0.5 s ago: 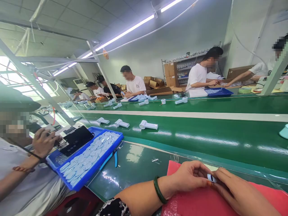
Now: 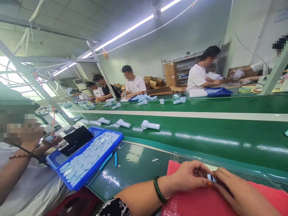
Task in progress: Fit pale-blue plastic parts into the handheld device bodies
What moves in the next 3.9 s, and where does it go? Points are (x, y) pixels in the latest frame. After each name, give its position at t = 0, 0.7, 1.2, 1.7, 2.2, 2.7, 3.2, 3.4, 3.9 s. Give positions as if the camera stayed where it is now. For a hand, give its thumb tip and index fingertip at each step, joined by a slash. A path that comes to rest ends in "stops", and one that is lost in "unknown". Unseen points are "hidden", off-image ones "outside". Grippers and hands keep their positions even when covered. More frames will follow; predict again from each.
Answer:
pale-blue handheld device body: (150, 125) (150, 125) (150, 125) (158, 123) (176, 137) (221, 184) (227, 180) (233, 186) (240, 209)
small pale-blue plastic insert: (212, 178) (212, 178) (212, 172) (209, 171) (217, 163) (213, 183) (213, 185) (214, 189) (217, 200)
left hand: (217, 187)/(213, 176) (217, 188)/(213, 176) (214, 176)/(210, 165) (156, 119)/(155, 120) (170, 143)/(170, 137) (208, 196)/(210, 177) (208, 182)/(213, 185) (210, 187)/(211, 189) (211, 201)/(216, 197)
right hand: (213, 181)/(213, 186) (213, 181)/(213, 186) (212, 176)/(207, 174) (213, 175)/(205, 171) (222, 168)/(215, 164) (220, 188)/(219, 189) (219, 189)/(218, 190) (219, 194)/(218, 191) (216, 203)/(209, 186)

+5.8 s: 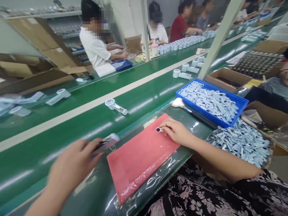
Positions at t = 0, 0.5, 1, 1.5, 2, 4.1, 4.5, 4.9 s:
pale-blue handheld device body: (103, 146) (138, 153) (143, 151) (141, 153) (150, 157) (119, 110) stops
pale-blue handheld device body: hidden hidden hidden hidden hidden hidden outside (132, 155)
small pale-blue plastic insert: (160, 130) (142, 149) (146, 148) (144, 149) (150, 153) hidden hidden hidden
small pale-blue plastic insert: hidden hidden hidden hidden hidden (162, 120) (160, 124) (161, 129)
left hand: (101, 149)/(103, 142) (147, 155)/(141, 147) (143, 150)/(144, 148) (141, 152)/(143, 149) (147, 161)/(148, 156) unknown
right hand: (164, 127)/(160, 129) (145, 144)/(144, 149) (149, 148)/(147, 147) (146, 148)/(146, 148) (152, 158)/(142, 151) (163, 122)/(162, 119) (160, 124)/(158, 125) (165, 129)/(160, 129)

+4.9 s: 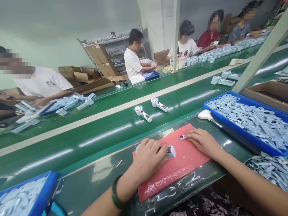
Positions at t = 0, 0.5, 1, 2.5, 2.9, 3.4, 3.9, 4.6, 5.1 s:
pale-blue handheld device body: (164, 152) (175, 153) (169, 153) (140, 110) stops
small pale-blue plastic insert: (184, 137) (178, 140) (169, 153) hidden hidden hidden hidden hidden hidden
small pale-blue plastic insert: hidden hidden hidden hidden hidden (195, 124) (162, 144) (163, 147) (165, 148)
left hand: (168, 156)/(165, 147) (167, 159)/(165, 148) (167, 154)/(169, 153) (136, 109)/(136, 112) (149, 131)/(157, 128) (170, 160)/(180, 151) (163, 150)/(160, 147) (164, 152)/(162, 146) (166, 154)/(165, 148)
right hand: (189, 138)/(184, 137) (182, 141)/(179, 141) (172, 153)/(172, 153) (225, 126)/(219, 119) (218, 111)/(215, 111) (195, 126)/(195, 127) (162, 145)/(164, 144) (166, 149)/(163, 149) (166, 150)/(163, 149)

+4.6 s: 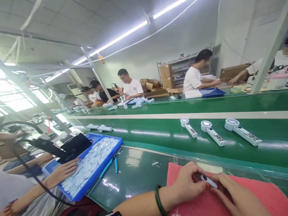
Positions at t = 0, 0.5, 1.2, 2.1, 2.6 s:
small pale-blue plastic insert: (208, 181) (211, 185) (212, 186) stops
left hand: (208, 188)/(207, 179) (211, 192)/(211, 184) (211, 194)/(212, 186) stops

